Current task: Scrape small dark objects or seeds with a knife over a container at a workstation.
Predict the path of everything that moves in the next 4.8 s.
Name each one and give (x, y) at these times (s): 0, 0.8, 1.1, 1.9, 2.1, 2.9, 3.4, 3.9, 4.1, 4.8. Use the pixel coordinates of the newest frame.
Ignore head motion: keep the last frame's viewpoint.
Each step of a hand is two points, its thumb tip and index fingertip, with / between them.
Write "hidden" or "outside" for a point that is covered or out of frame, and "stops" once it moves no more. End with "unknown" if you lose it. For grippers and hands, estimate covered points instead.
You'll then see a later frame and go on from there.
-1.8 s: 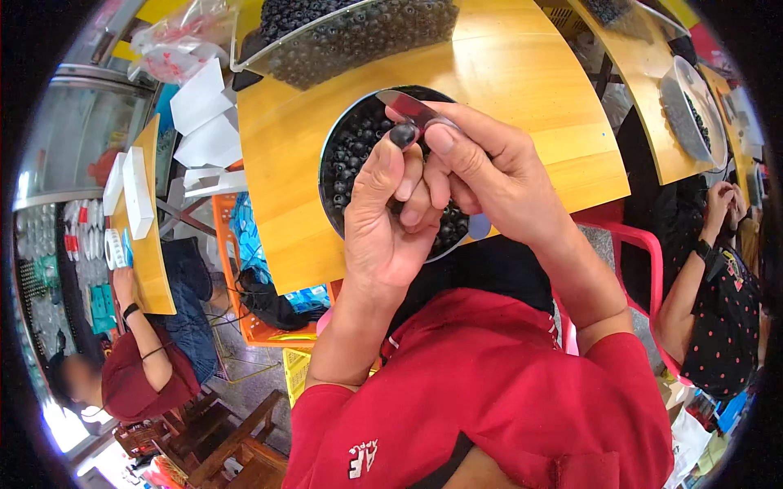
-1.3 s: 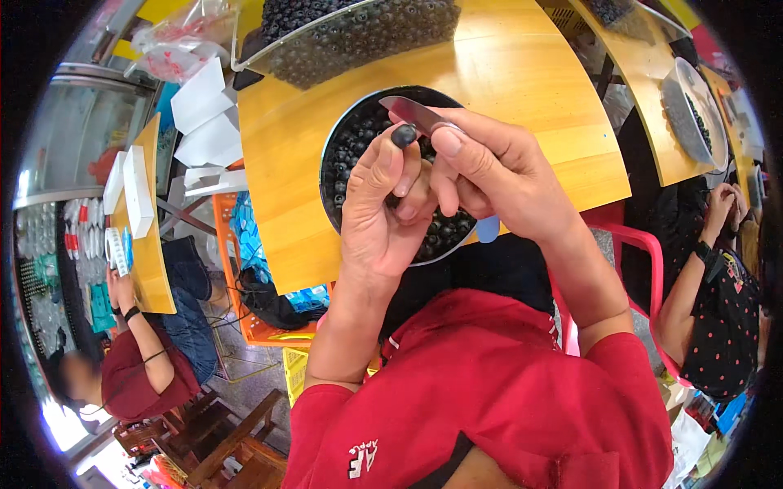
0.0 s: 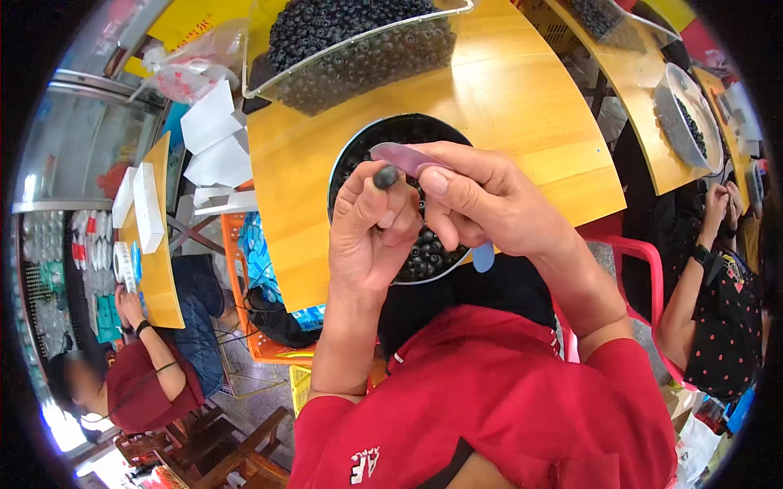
small knife with blue handle: (436, 174) (441, 176) (435, 176) (459, 167) (471, 148) (410, 167) (433, 227) (452, 221) (455, 215) (445, 229)
small dark round seed: (385, 177) (401, 185) (394, 181) (414, 164) (421, 154) (353, 176) (375, 220) (391, 211) (378, 209) (394, 218)
left hand: (364, 188)/(379, 158) (389, 197)/(388, 175) (387, 193)/(380, 171) (390, 169)/(418, 164) (396, 163)/(423, 154) (335, 187)/(356, 160) (370, 229)/(371, 190) (387, 219)/(384, 194) (371, 221)/(379, 200) (375, 226)/(392, 211)
right hand: (434, 170)/(386, 156) (435, 172)/(391, 164) (427, 173)/(386, 155) (467, 152)/(411, 137) (474, 137)/(417, 128) (397, 161)/(365, 146) (404, 216)/(402, 226) (424, 214)/(415, 215) (424, 215)/(405, 200) (433, 227)/(389, 197)

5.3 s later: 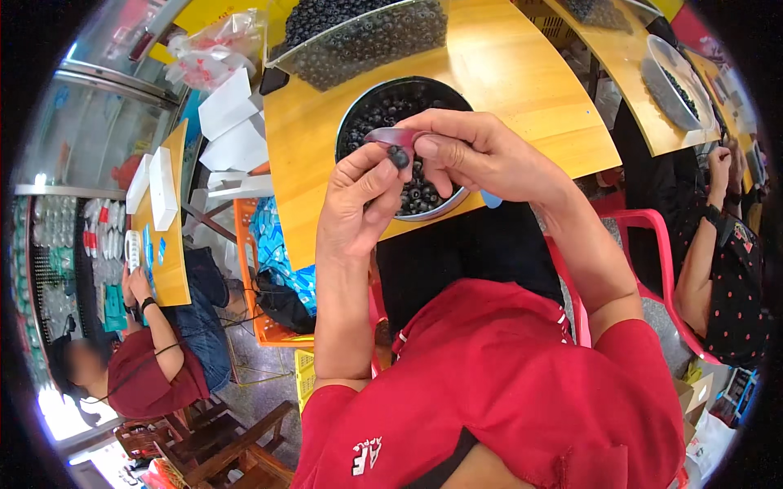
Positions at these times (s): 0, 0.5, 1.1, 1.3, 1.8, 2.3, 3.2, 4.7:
small knife with blue handle: (436, 147) (437, 144) (448, 131) (440, 138) (446, 139) (475, 103) (494, 93) (459, 125)
small dark round seed: (398, 156) (401, 154) (407, 147) (404, 145) (402, 140) (254, 291) hidden hidden
left hand: (381, 161)/(394, 153) (391, 159)/(401, 149) (411, 157)/(407, 140) (407, 156)/(402, 141) (404, 145)/(400, 134) (241, 288)/(252, 281) (297, 229)/(294, 214) (400, 137)/(402, 122)
right hand: (423, 144)/(386, 132) (422, 133)/(393, 128) (418, 130)/(401, 117) (426, 126)/(401, 116) (429, 127)/(408, 135) (459, 84)/(434, 79) (489, 78)/(459, 68) (431, 127)/(417, 118)

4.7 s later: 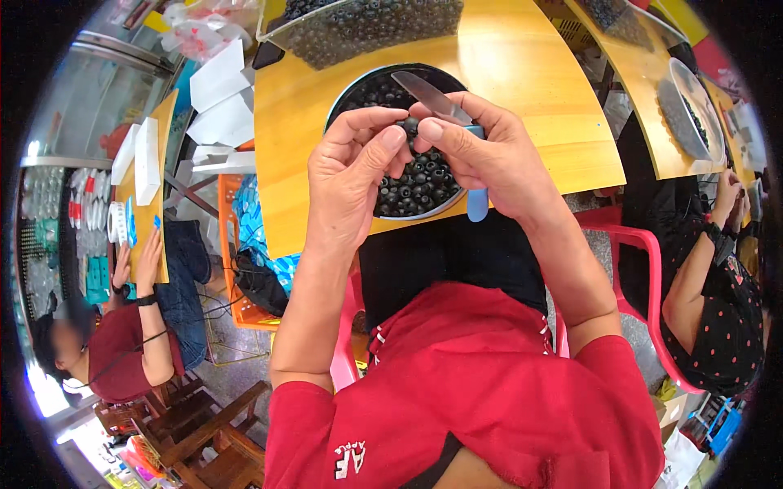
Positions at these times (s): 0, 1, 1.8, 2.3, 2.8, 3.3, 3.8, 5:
small knife with blue handle: (465, 125) (464, 126) (468, 128) (475, 127) (481, 116) (448, 138) (456, 127) (453, 134)
left hand: (397, 131)/(401, 114) (391, 135)/(400, 113) (398, 137)/(410, 116) (413, 138)/(417, 115) (395, 131)/(411, 114) (374, 131)/(407, 130) (391, 122)/(415, 119) (402, 136)/(410, 119)
right hand: (433, 123)/(418, 110) (437, 120)/(418, 117) (441, 119)/(432, 136) (447, 118)/(441, 132) (461, 109)/(442, 108) (442, 135)/(406, 112) (446, 115)/(415, 105) (443, 134)/(416, 106)

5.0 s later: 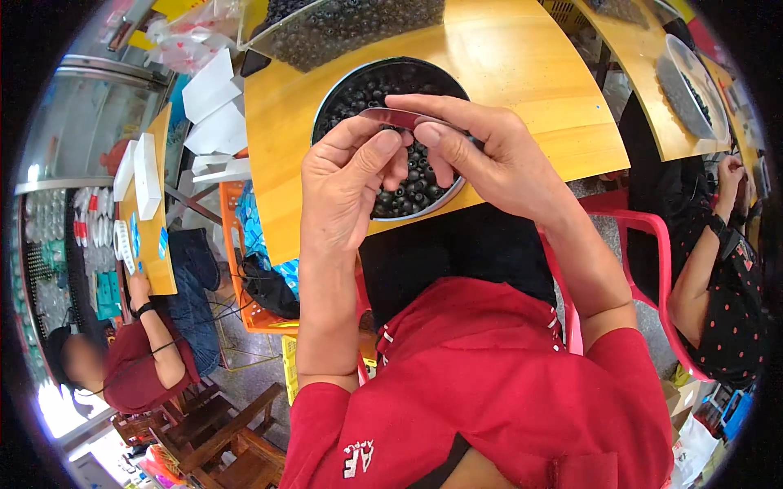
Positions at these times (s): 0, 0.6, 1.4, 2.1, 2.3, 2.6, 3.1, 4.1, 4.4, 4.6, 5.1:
small knife with blue handle: (438, 130) (432, 130) (436, 124) (433, 134) (438, 122) (430, 125) (440, 110) (419, 144) (425, 128) (421, 133) (437, 111)
small dark round seed: (393, 132) (386, 129) (388, 127) (381, 131) (391, 123) (381, 119) (392, 121) (377, 129) (372, 132) (371, 133) (360, 121)
left hand: (385, 136)/(393, 117) (373, 133)/(387, 112) (379, 139)/(382, 109) (385, 138)/(386, 115) (388, 135)/(389, 116) (376, 130)/(379, 105) (385, 132)/(397, 105) (356, 150)/(371, 125) (359, 144)/(375, 125) (356, 141)/(369, 119) (351, 129)/(364, 106)
right hand: (427, 131)/(397, 103) (429, 123)/(391, 101) (427, 116)/(393, 102) (424, 120)/(390, 114) (425, 114)/(398, 108) (424, 117)/(390, 98) (427, 109)/(402, 83) (411, 140)/(373, 114) (418, 130)/(379, 109) (412, 132)/(372, 105) (425, 97)/(401, 87)

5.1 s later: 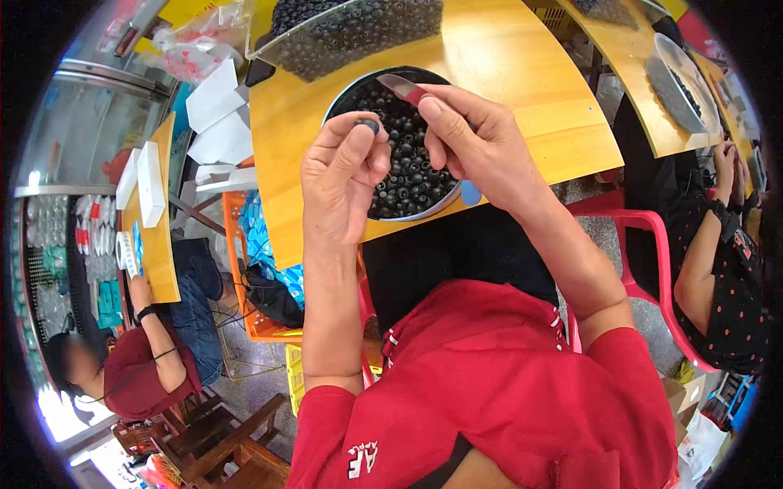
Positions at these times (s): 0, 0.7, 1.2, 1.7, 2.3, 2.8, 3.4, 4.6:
small knife with blue handle: (439, 115) (427, 124) (429, 124) (423, 127) (444, 116) (439, 118) (429, 137) (432, 130)
small dark round seed: (367, 126) (378, 114) (382, 120) (375, 129) (387, 125) (392, 131) hidden (384, 135)
left hand: (359, 132)/(370, 112) (371, 129)/(369, 102) (379, 132)/(372, 109) (370, 147)/(366, 116) (382, 137)/(386, 107) (387, 143)/(400, 115) (377, 134)/(390, 109) (370, 150)/(382, 122)
right hand: (428, 102)/(405, 94) (416, 117)/(392, 94) (422, 115)/(395, 93) (411, 116)/(380, 112) (406, 113)/(387, 98) (403, 123)/(378, 108) (433, 135)/(405, 94) (423, 125)/(391, 110)

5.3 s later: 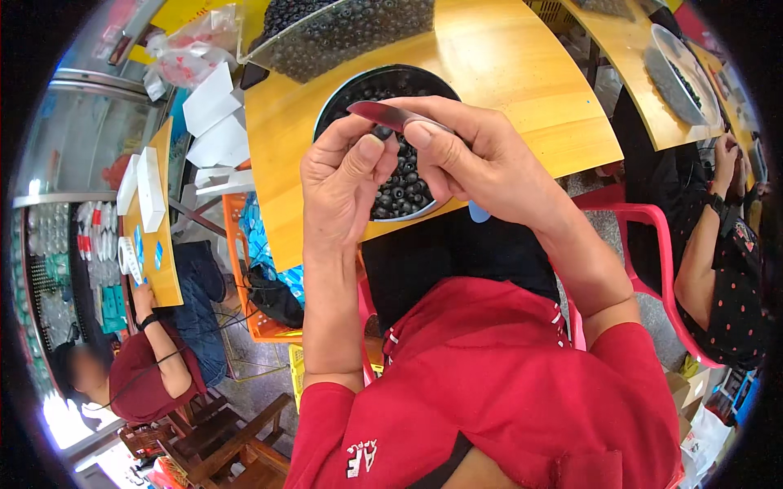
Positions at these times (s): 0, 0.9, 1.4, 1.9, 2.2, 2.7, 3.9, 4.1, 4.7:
small knife with blue handle: (425, 128) (428, 127) (427, 132) (435, 133) (437, 134) (444, 117) (432, 116) stops
left hand: (367, 143)/(369, 114) (362, 142)/(375, 109) (360, 142)/(370, 111) (375, 138)/(377, 110) (371, 142)/(374, 114) (379, 140)/(394, 108) (359, 117)/(370, 109) (370, 128)/(382, 114) (373, 135)/(381, 113)
right hand: (414, 128)/(382, 111) (418, 121)/(380, 107) (419, 130)/(388, 104) (428, 128)/(394, 112) (426, 130)/(395, 115) (404, 122)/(395, 100) (404, 118)/(404, 120) (409, 110)/(406, 118) (405, 120)/(399, 128)

